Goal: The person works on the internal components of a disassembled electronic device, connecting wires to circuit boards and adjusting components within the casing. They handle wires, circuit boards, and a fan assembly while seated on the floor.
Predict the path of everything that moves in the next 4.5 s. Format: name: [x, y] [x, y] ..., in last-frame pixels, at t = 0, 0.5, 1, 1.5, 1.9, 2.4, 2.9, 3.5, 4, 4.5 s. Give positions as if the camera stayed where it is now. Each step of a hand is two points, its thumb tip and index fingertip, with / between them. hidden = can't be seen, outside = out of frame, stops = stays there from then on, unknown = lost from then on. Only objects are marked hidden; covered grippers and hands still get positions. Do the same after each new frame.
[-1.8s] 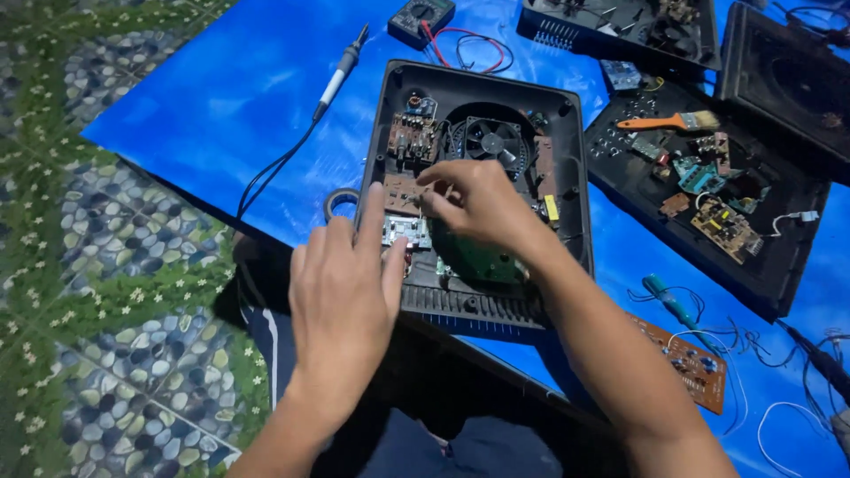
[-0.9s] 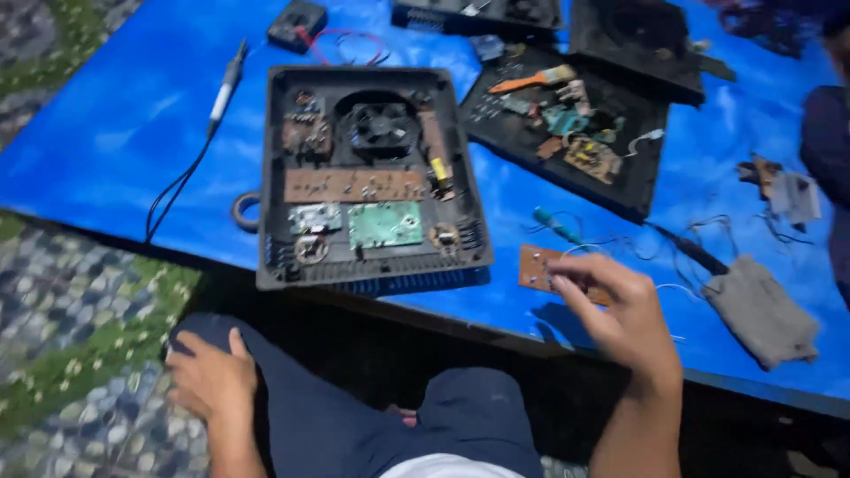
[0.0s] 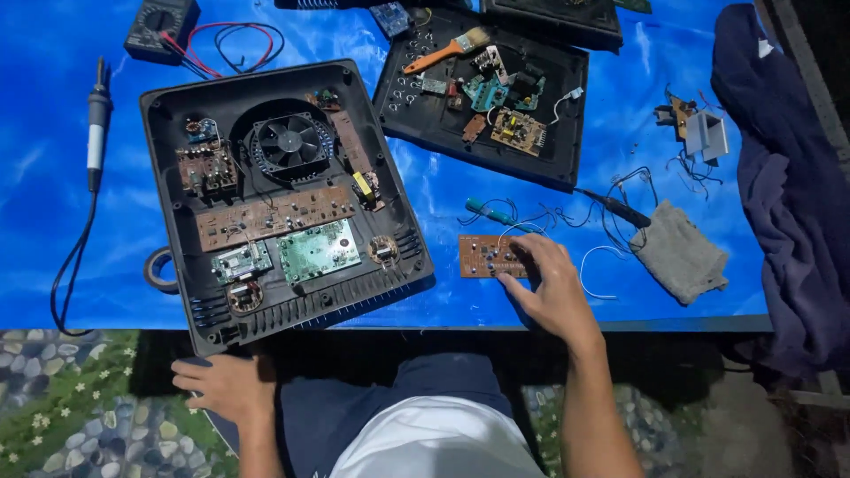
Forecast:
thin black wire: [497, 210] [497, 210] [492, 225] [499, 231] [442, 285] [350, 360] [347, 418] [378, 397] [395, 400] [374, 401]
left hand: [254, 355]/[206, 363] [271, 340]/[210, 336] [268, 346]/[210, 342] [264, 376]/[232, 378] [278, 389]/[279, 378] [345, 383]/[354, 382] [330, 412]/[313, 427] [277, 422]/[277, 420] [391, 437]/[378, 435] [394, 430]/[376, 432]
right hand: [503, 278]/[515, 240] [514, 234]/[517, 226] [508, 232]/[511, 226] [516, 228]/[517, 225] [458, 282]/[459, 279] [380, 353]/[382, 352] [397, 410]/[387, 407] [420, 398]/[405, 385] [417, 353]/[404, 357] [475, 305]/[465, 308]

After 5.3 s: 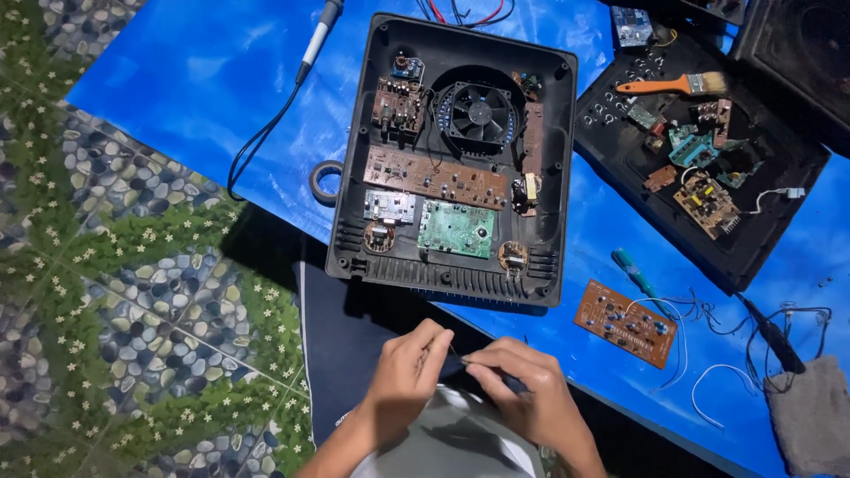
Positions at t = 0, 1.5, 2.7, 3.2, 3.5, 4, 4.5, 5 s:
thin black wire: [458, 355] [480, 361] [477, 317] [487, 367] [511, 373] [498, 355] [487, 339] [467, 362]
left hand: [446, 342]/[443, 354] [467, 382]/[460, 386] [454, 361]/[470, 348] [479, 394]/[478, 393] [485, 402]/[464, 407] [463, 397]/[479, 389] [480, 384]/[474, 389] [458, 354]/[479, 356]
right hand: [473, 375]/[468, 365] [492, 367]/[488, 361] [522, 353]/[518, 339] [509, 364]/[509, 363] [547, 347]/[547, 353] [655, 342]/[658, 340] [510, 361]/[511, 353] [484, 380]/[483, 368]

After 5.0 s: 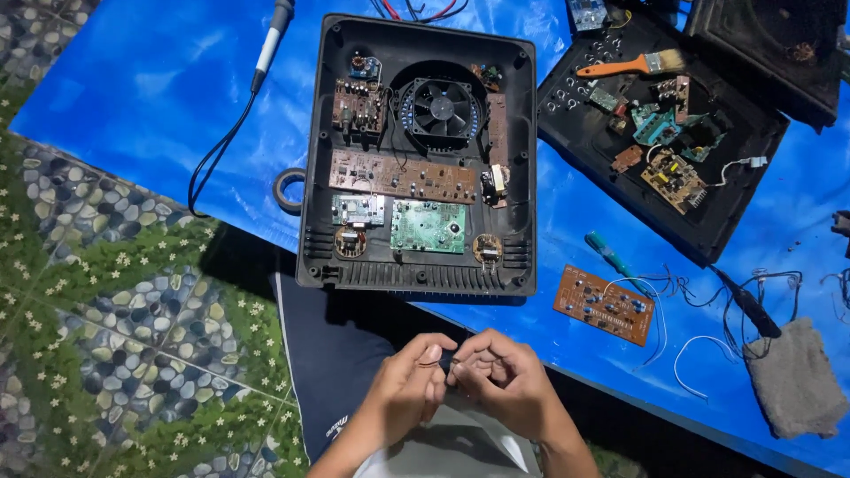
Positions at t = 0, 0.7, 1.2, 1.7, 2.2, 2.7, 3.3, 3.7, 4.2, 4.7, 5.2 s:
thin black wire: [444, 360] [485, 367] [532, 330] [476, 354] [464, 320] [473, 221] [453, 166] [474, 135] [449, 151] [445, 154] [446, 141]
left hand: [433, 353]/[455, 352] [458, 386]/[450, 391] [439, 382]/[426, 391] [455, 377]/[457, 336] [435, 339]/[440, 325] [442, 245]/[442, 240] [400, 215]/[382, 236] [410, 228]/[402, 225] [397, 190]/[386, 172] [407, 205]/[408, 193] [407, 178]/[415, 168]
right hand: [462, 376]/[460, 364] [511, 338]/[506, 332] [597, 293]/[591, 290] [511, 320]/[508, 315] [510, 322]/[508, 285] [512, 218]/[502, 214] [502, 137]/[494, 134] [501, 137]/[503, 128] [492, 144]/[492, 135] [484, 155]/[483, 146] [486, 157]/[481, 149]

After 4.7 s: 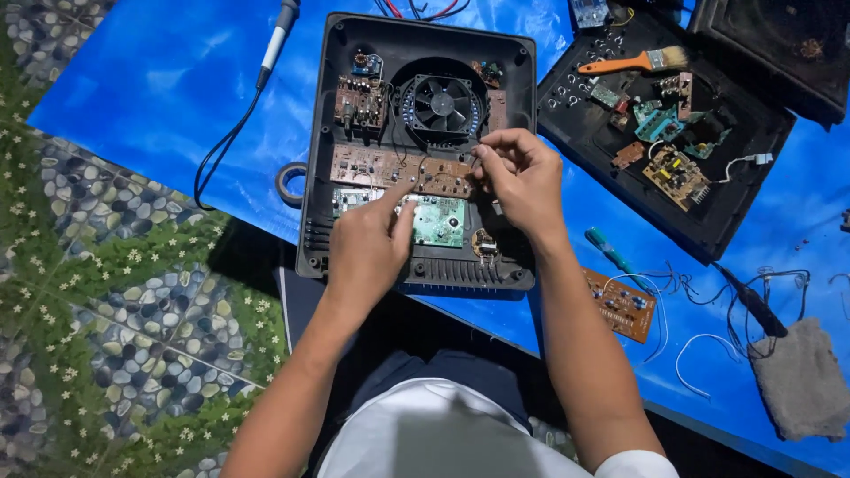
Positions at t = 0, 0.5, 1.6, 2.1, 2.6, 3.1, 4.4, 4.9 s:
thin black wire: [446, 150] [448, 138] [437, 139] [435, 134] [436, 136] [440, 137] [433, 147] [434, 149]
left hand: [408, 200]/[410, 189] [408, 174]/[416, 164] [412, 179]/[414, 175] [417, 169]/[420, 165] [422, 172]/[428, 166] [422, 171]/[430, 166] [435, 169]/[427, 187] [428, 174]/[432, 184]
right hand: [486, 151]/[485, 142] [488, 153]/[483, 146] [466, 161]/[461, 140] [468, 150]/[462, 130] [463, 155]/[463, 134] [459, 160]/[458, 130] [452, 162]/[448, 133] [452, 161]/[450, 135]

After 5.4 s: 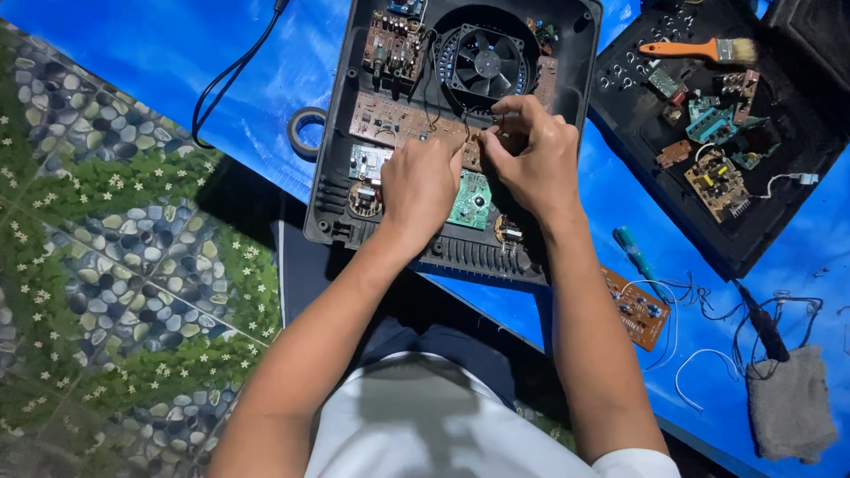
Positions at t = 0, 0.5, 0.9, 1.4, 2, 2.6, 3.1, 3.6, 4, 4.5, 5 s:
left hand: [457, 148]/[459, 162] [457, 147]/[462, 157] [456, 148]/[460, 159] [452, 149]/[458, 155] [454, 149]/[459, 160] [454, 148]/[461, 155] [460, 148]/[472, 145] [460, 125]/[468, 139] [450, 115]/[450, 137] [443, 123]/[440, 136] [443, 122]/[438, 135]
right hand: [490, 133]/[496, 110] [485, 137]/[491, 113] [486, 134]/[495, 115] [482, 134]/[483, 116] [487, 131]/[489, 115] [482, 139]/[485, 115] [481, 135]/[485, 109] [482, 135]/[485, 107] [481, 136]/[474, 121] [475, 138]/[469, 124] [471, 123]/[485, 126]

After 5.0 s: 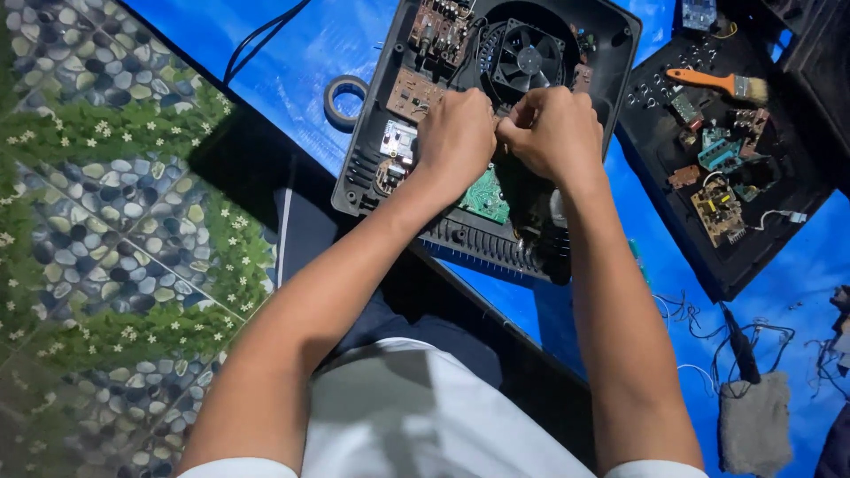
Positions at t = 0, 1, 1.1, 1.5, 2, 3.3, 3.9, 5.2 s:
thin black wire: [498, 117] [497, 115] [495, 114] [519, 98] [548, 86] [553, 116] [556, 120] [552, 111]
left hand: [482, 119]/[475, 132] [485, 124]/[478, 128] [484, 118]/[478, 125] [498, 103]/[503, 110] [511, 102]/[513, 95] [492, 151]/[498, 145] [495, 149]/[508, 132] [493, 157]/[511, 135]
right hand: [510, 125]/[521, 130] [499, 126]/[510, 105] [503, 127]/[510, 111] [530, 110]/[538, 69] [578, 93]/[584, 82] [599, 116]/[597, 108] [602, 121]/[598, 114] [587, 101]/[593, 82]

